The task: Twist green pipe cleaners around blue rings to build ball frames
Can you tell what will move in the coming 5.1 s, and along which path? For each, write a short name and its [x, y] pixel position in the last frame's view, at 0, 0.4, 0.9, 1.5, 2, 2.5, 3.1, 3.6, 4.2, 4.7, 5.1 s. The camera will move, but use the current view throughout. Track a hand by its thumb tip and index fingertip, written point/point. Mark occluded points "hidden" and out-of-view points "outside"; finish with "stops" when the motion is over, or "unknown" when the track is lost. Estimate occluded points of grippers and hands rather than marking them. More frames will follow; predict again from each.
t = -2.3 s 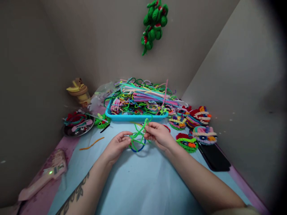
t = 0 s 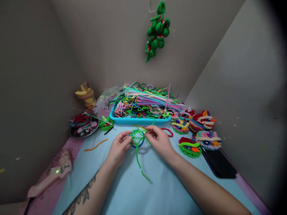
blue ring wrapped with green pipe cleaner: [138, 138] [137, 140] [137, 138] [137, 140] [136, 138] [134, 136] [136, 137] [135, 136] [136, 138] [127, 137] [128, 135]
left hand: [133, 137]/[131, 133] [134, 138]/[132, 134] [137, 140]/[134, 134] [139, 142]/[135, 137] [134, 138]/[130, 133] [132, 136]/[127, 131] [134, 139]/[129, 132] [135, 139]/[129, 130] [137, 142]/[131, 132] [130, 137]/[124, 130] [130, 136]/[124, 129]
right hand: [146, 134]/[144, 131] [140, 142]/[139, 140] [141, 139]/[139, 139] [141, 138]/[140, 139] [132, 157]/[129, 158] [136, 164]/[125, 166] [139, 141]/[136, 136] [141, 141]/[135, 137] [143, 142]/[137, 144] [138, 148]/[134, 149] [141, 152]/[139, 140]

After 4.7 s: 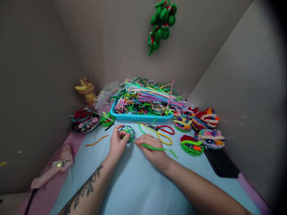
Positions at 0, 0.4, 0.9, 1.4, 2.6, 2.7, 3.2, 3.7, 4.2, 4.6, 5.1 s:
blue ring wrapped with green pipe cleaner: [127, 134] [128, 132] [135, 135] [135, 135] [139, 137] [138, 134] [136, 131] [140, 135] [139, 136] [141, 136] [138, 133]
left hand: [131, 134]/[125, 127] [130, 133]/[124, 126] [134, 136]/[129, 128] [136, 137]/[131, 130] [134, 138]/[133, 133] [135, 140]/[133, 137] [135, 137]/[130, 132] [134, 141]/[130, 135] [135, 137]/[131, 133] [136, 139]/[133, 134] [134, 136]/[131, 131]
right hand: [138, 145]/[134, 147] [141, 149]/[139, 138] [138, 141]/[137, 136] [138, 138]/[139, 138] [142, 133]/[144, 138] [143, 131]/[145, 137] [141, 135]/[142, 136] [155, 124]/[151, 118] [155, 123]/[154, 122] [143, 135]/[145, 133] [140, 146]/[143, 121]

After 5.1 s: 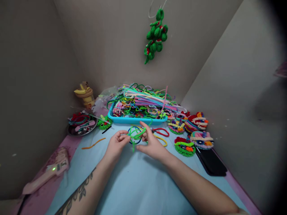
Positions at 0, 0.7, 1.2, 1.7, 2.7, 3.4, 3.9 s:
blue ring wrapped with green pipe cleaner: [135, 135] [134, 133] [129, 133] [135, 137] [135, 138] [127, 135] [126, 133]
left hand: [132, 137]/[128, 134] [130, 137]/[127, 134] [126, 133]/[122, 131] [134, 140]/[130, 136] [136, 142]/[131, 138] [125, 133]/[120, 131] [125, 134]/[121, 131]
right hand: [137, 147]/[140, 124] [136, 143]/[144, 124] [135, 176]/[129, 177] [138, 139]/[137, 140] [138, 140]/[135, 141] [138, 145]/[137, 146] [134, 157]/[133, 162]

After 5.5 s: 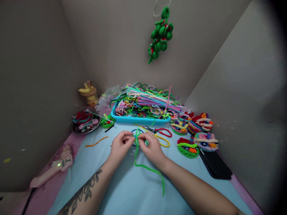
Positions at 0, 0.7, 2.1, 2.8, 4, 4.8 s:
left hand: [135, 138]/[132, 135] [135, 138]/[132, 135] [135, 139]/[134, 132] [133, 137]/[130, 129] [132, 134]/[128, 129] [134, 137]/[131, 130]
right hand: [141, 140]/[138, 140] [141, 140]/[136, 141] [139, 137]/[141, 140] [143, 134]/[142, 138] [150, 129]/[149, 122] [145, 135]/[144, 136]

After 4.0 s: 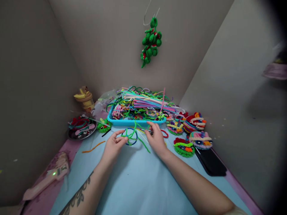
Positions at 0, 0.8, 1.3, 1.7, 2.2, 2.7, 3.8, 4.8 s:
blue ring wrapped with green pipe cleaner: [130, 137] [133, 138] [135, 142] [134, 140] [131, 138] [134, 141] [131, 136] [132, 137]
right hand: [146, 131]/[146, 125] [142, 138]/[141, 138] [142, 134]/[144, 132] [142, 136]/[143, 138] [141, 137]/[143, 136] [138, 141]/[138, 141] [134, 143]/[139, 130] [136, 140]/[136, 141]

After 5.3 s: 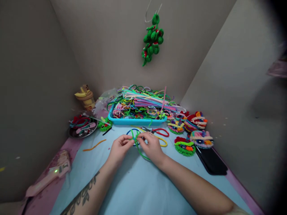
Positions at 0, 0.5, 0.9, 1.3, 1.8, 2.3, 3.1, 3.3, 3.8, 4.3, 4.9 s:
blue ring wrapped with green pipe cleaner: [134, 137] [132, 135] [133, 137] [133, 139] [129, 134] [126, 133] [133, 136] [135, 136] [134, 139] [136, 142] [135, 135]
left hand: [135, 140]/[132, 139] [133, 138]/[130, 137] [135, 139]/[132, 138] [135, 140]/[131, 138] [126, 134]/[123, 131] [126, 135]/[123, 133] [134, 140]/[130, 136] [135, 141]/[131, 136] [135, 141]/[130, 137] [136, 143]/[131, 137] [135, 141]/[132, 135]
right hand: [139, 138]/[137, 139] [136, 141]/[132, 137] [136, 140]/[134, 139] [136, 141]/[134, 142] [136, 144]/[138, 143] [138, 158]/[132, 160] [135, 141]/[137, 143] [135, 140]/[138, 143] [136, 140]/[137, 138] [136, 138]/[138, 142] [137, 136]/[138, 140]

